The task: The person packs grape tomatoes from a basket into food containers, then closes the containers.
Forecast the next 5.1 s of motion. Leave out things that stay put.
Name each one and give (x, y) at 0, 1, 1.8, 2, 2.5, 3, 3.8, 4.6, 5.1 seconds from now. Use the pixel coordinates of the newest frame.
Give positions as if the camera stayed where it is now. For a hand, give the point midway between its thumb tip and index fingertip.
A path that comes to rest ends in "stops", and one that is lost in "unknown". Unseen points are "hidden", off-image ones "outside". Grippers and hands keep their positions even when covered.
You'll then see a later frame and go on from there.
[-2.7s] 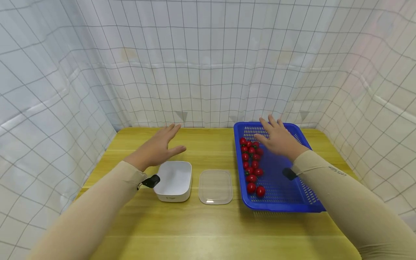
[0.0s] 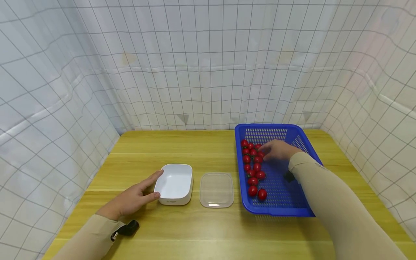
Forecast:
red grape tomato: (261, 155) (262, 154) (255, 134) (244, 135) (218, 142) (193, 152) (172, 167) (168, 171) (167, 173)
right hand: (254, 156) (255, 157) (247, 138) (237, 139) (212, 146) (187, 155) (167, 170) (163, 173) (163, 173)

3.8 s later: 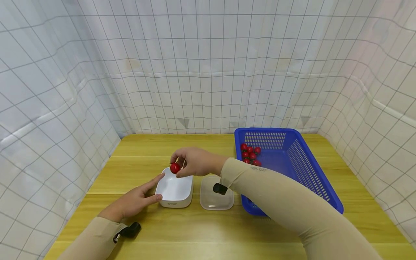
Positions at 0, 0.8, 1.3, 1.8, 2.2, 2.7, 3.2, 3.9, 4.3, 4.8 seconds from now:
red grape tomato: (175, 168) (171, 172) (170, 173) (169, 197) stops
right hand: (168, 172) (164, 175) (164, 175) (165, 172) (175, 160) (212, 137) (235, 138) (240, 146) (237, 148) (237, 148)

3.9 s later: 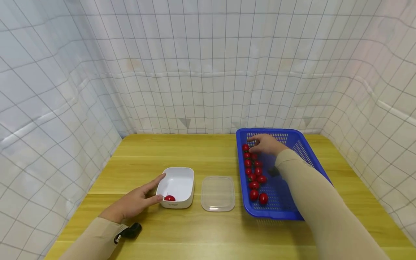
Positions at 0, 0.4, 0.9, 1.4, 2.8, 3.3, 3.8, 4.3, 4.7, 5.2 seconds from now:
red grape tomato: (246, 147) (246, 147) (246, 148) (246, 148) (246, 148) (248, 140) (235, 131) (197, 146) (181, 157) (174, 162)
right hand: (241, 146) (239, 148) (238, 149) (239, 149) (238, 150) (240, 142) (227, 134) (190, 150) (174, 161) (168, 167)

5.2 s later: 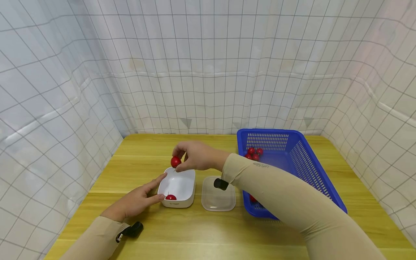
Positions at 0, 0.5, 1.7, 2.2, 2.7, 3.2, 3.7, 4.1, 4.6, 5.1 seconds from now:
red grape tomato: (176, 162) (174, 163) (185, 178) stops
right hand: (169, 166) (167, 167) (173, 156) (214, 131) (243, 135) (254, 146) (253, 153) stops

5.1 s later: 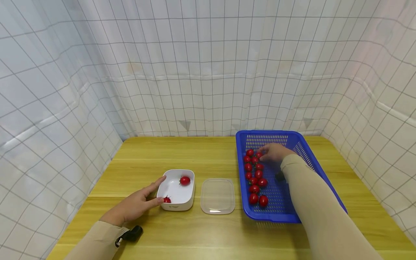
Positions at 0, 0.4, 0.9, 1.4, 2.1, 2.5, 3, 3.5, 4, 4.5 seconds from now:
red grape tomato: (259, 155) (259, 154) (260, 154) (262, 150) (255, 138) (241, 136) (202, 150) (176, 168) (173, 174) (171, 175)
right hand: (252, 157) (252, 156) (252, 156) (254, 152) (248, 141) (232, 138) (197, 153) (173, 171) (170, 176) (168, 177)

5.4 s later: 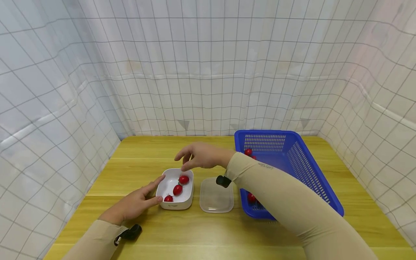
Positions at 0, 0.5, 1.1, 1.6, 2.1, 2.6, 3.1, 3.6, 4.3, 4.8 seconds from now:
right hand: (172, 167) (188, 155) (204, 146) (224, 141) (238, 144) (246, 152) (246, 159) stops

